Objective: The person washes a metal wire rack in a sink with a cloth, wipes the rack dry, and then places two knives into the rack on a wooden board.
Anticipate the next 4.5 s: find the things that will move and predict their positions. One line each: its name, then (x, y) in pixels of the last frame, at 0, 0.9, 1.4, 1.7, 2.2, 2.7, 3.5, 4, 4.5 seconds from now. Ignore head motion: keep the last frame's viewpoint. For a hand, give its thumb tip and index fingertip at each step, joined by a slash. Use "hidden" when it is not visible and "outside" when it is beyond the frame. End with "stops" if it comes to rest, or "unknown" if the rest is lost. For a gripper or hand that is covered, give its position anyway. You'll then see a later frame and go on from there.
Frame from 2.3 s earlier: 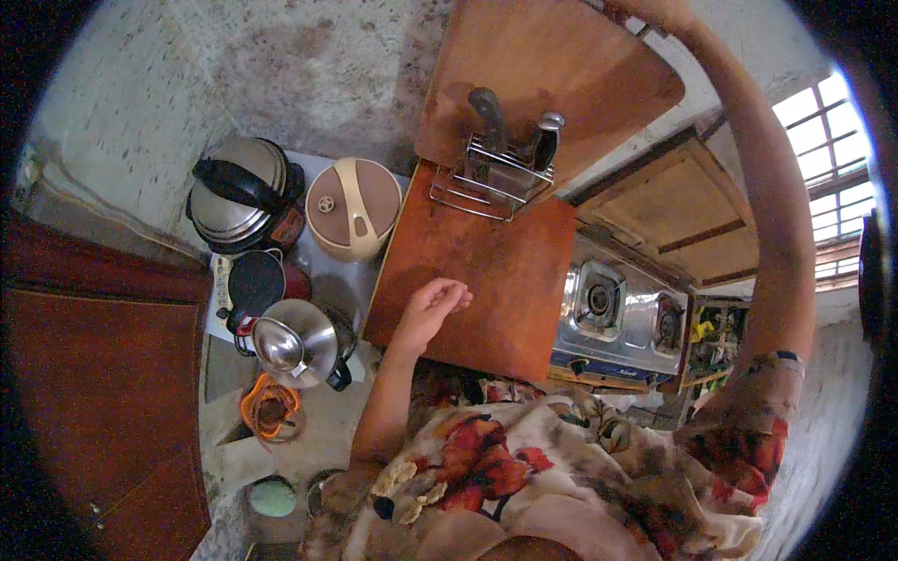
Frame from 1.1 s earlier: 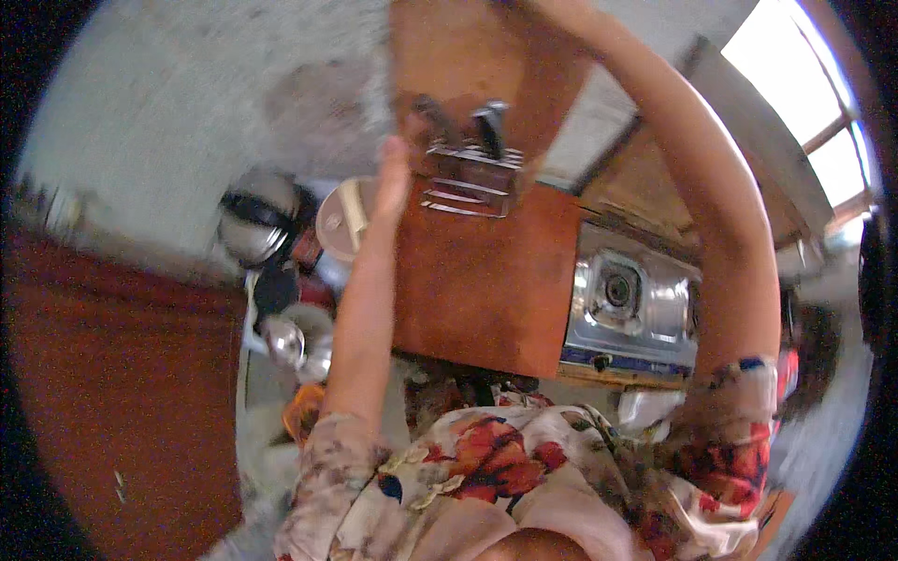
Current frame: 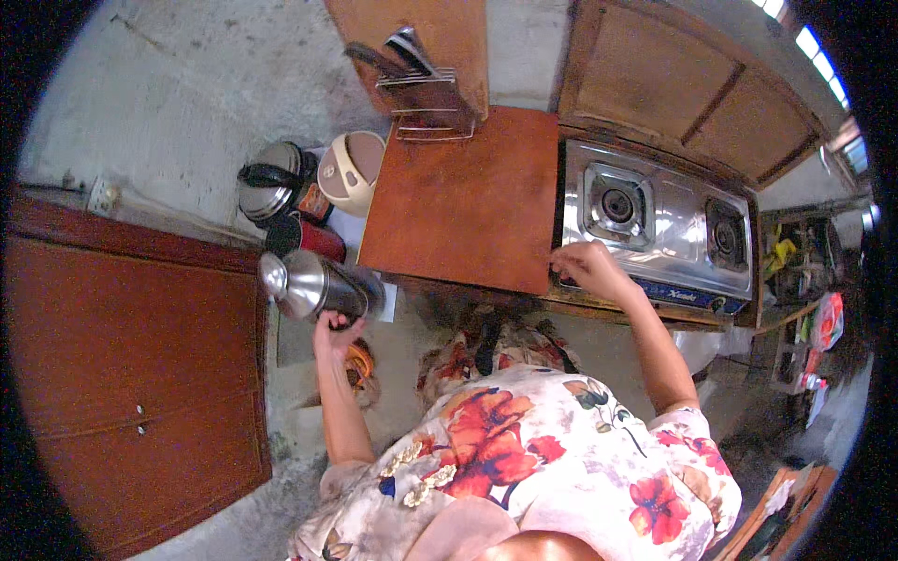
stainless steel thermos: (320, 286) (487, 154) (523, 129) stops
left hand: (330, 314)/(328, 325) (450, 217)/(444, 234) (500, 163)/(486, 174) (494, 153)/(486, 166) (543, 208)/(532, 206) (715, 39)/(714, 13) (786, 133)/(779, 129) (802, 151)/(800, 154) (800, 144)/(798, 145)
right hand: (563, 261)/(556, 256) (608, 313)/(603, 306) (614, 376)/(611, 372) (601, 386)/(599, 380) (644, 415)/(643, 410) (714, 338)/(710, 332) (806, 209)/(802, 201) (808, 159)/(805, 154) (815, 166)/(814, 165)

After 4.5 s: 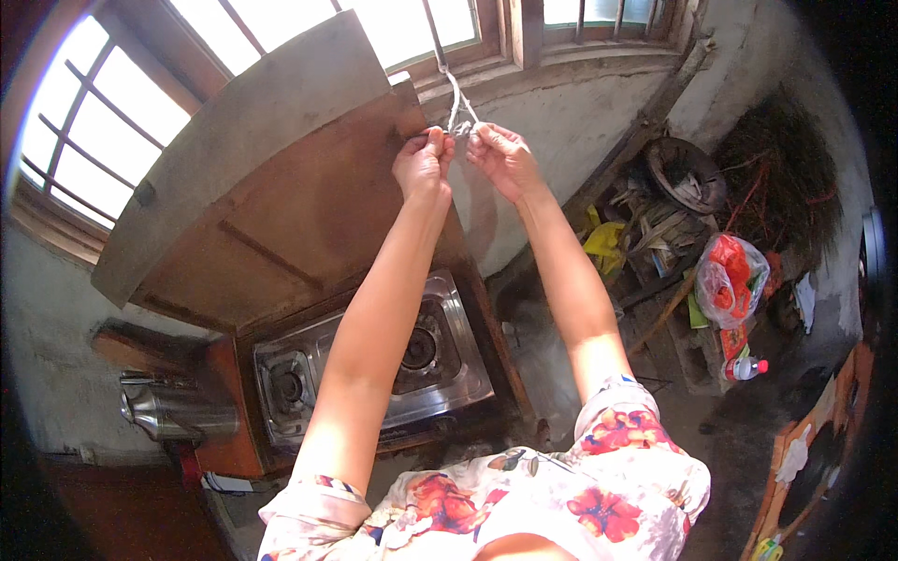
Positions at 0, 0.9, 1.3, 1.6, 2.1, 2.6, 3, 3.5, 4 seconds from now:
hinged wooden stove cover: (260, 203) (260, 203) (260, 203) (260, 203) (260, 203) (279, 209) (283, 206) (279, 251) (265, 272)
white cord loop: (459, 104) (455, 116) (454, 109) (460, 112) (460, 117) (483, 73) hidden hidden hidden
left hand: (436, 128)/(436, 132) (443, 126)/(441, 131) (447, 126)/(442, 131) (446, 126)/(445, 132) (446, 127)/(443, 131) (455, 128)/(450, 136) (431, 177)/(429, 178) (178, 411)/(168, 429) (196, 415)/(188, 425)
right hand: (482, 129)/(476, 132) (478, 135)/(482, 150) (476, 118)/(480, 118) (479, 134)/(490, 142) (476, 141)/(481, 148) (506, 51)/(517, 54) (387, 37)/(417, 19) (507, 53)/(521, 44) (548, 98)/(544, 87)

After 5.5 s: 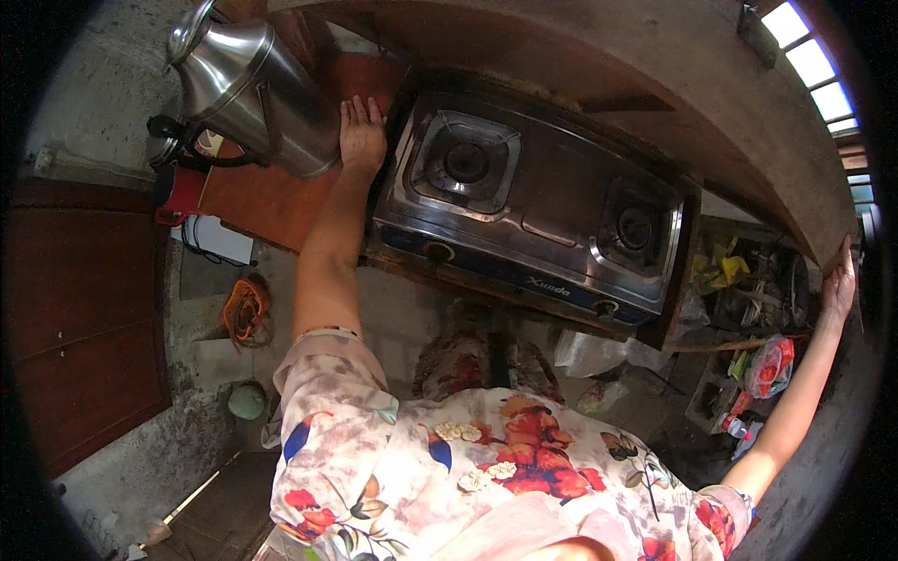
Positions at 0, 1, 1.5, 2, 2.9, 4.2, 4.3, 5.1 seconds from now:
hinged wooden stove cover: (617, 70) hidden hidden (609, 54) (571, 220) (532, 225) (531, 221) (497, 254)
left hand: (384, 117)/(370, 96) (379, 119)/(362, 97) (395, 86)/(379, 67) (390, 90)/(375, 76) (327, 205)/(356, 194) (345, 210)/(359, 193) (343, 210)/(357, 193) (369, 239)/(378, 230)

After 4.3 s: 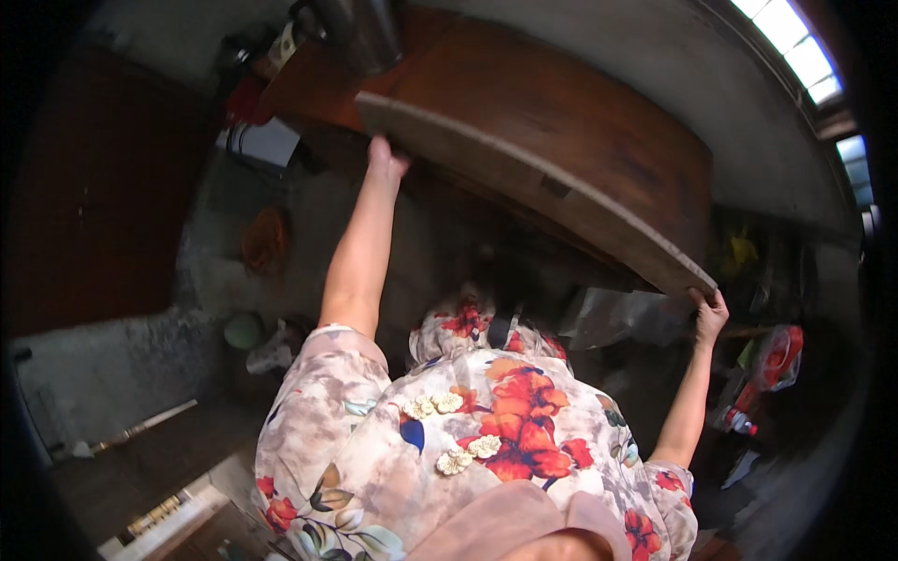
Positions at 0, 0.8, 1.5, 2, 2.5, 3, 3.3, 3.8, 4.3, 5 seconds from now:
hinged wooden stove cover: (547, 140) (527, 161) (538, 160) (528, 157) (526, 157) (512, 154) stops
left hand: (385, 122)/(399, 114) (401, 161)/(409, 159) (460, 188)/(479, 181) (457, 188)/(475, 178) (509, 211)/(515, 206) (504, 219)/(501, 209) (504, 217)/(499, 207) (506, 213)/(499, 204) (504, 218)/(495, 209) (506, 213)/(490, 197)
right hand: (694, 293)/(701, 283) (670, 302)/(679, 296) (682, 322)/(683, 310) (689, 319)/(689, 307) (682, 323)/(680, 311) (671, 336)/(670, 321) (671, 333)/(671, 319) (615, 322)/(620, 270) (546, 290)/(539, 250) (576, 255)/(561, 223)

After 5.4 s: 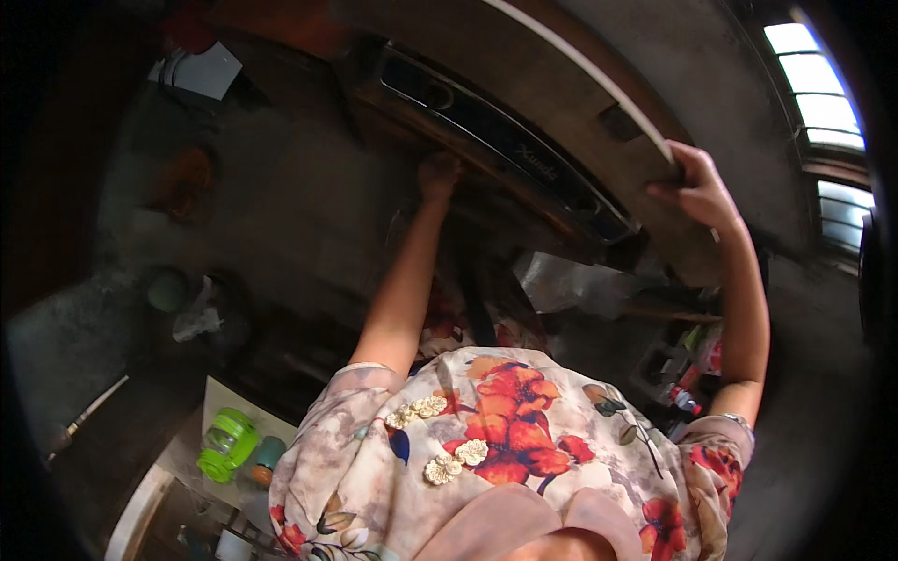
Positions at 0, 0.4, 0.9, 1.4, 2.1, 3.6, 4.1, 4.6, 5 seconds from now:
hinged wooden stove cover: (582, 98) (633, 101) (661, 108) (691, 84) (668, 96) (612, 127) (553, 111) (560, 123) (538, 112)
two-burner steel gas stove: (505, 137) (523, 124) (531, 119) (531, 107) (529, 114) (531, 143) hidden hidden hidden
left hand: (456, 159)/(455, 157) (511, 131)/(500, 148) (527, 130)/(515, 150) (527, 131)/(508, 153) (518, 130)/(506, 157) (444, 56)/(443, 51) (431, 95)/(430, 89) (410, 143)/(440, 137) (415, 144)/(440, 159)
right hand: (650, 194)/(642, 148) (695, 186)/(686, 143) (716, 196)/(711, 159) (744, 185)/(741, 148) (726, 195)/(722, 161) (670, 206)/(660, 180) (609, 228)/(612, 218) (562, 265)/(567, 244) (524, 271)/(523, 263)

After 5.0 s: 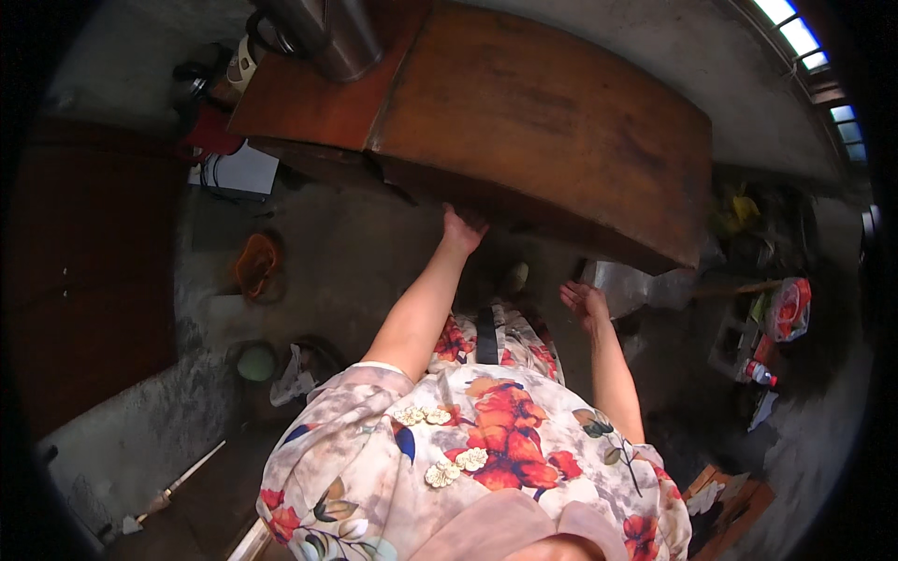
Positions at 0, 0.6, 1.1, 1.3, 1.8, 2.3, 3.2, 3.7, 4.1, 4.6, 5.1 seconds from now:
hinged wooden stove cover: (540, 133) (535, 126) (535, 145) (533, 142) (539, 138) (547, 146) (544, 151) (531, 157) (530, 150) (544, 149) (556, 154)
left hand: (443, 200)/(470, 205) (428, 185)/(455, 185) (431, 207)/(462, 196) (438, 206)/(471, 199) (455, 195)/(484, 189) (454, 198)/(484, 198) (447, 198)/(478, 195) (423, 215)/(469, 187) (428, 205)/(475, 184) (443, 198)/(467, 195) (450, 202)/(462, 197)
right hand: (576, 285)/(574, 278) (581, 250)/(584, 233) (586, 247)/(582, 237) (593, 249)/(586, 240) (599, 240)/(590, 234) (602, 258)/(593, 242) (579, 258)/(575, 249) (585, 262)/(591, 239) (586, 266)/(593, 242) (610, 257)/(593, 246) (604, 254)/(596, 245)

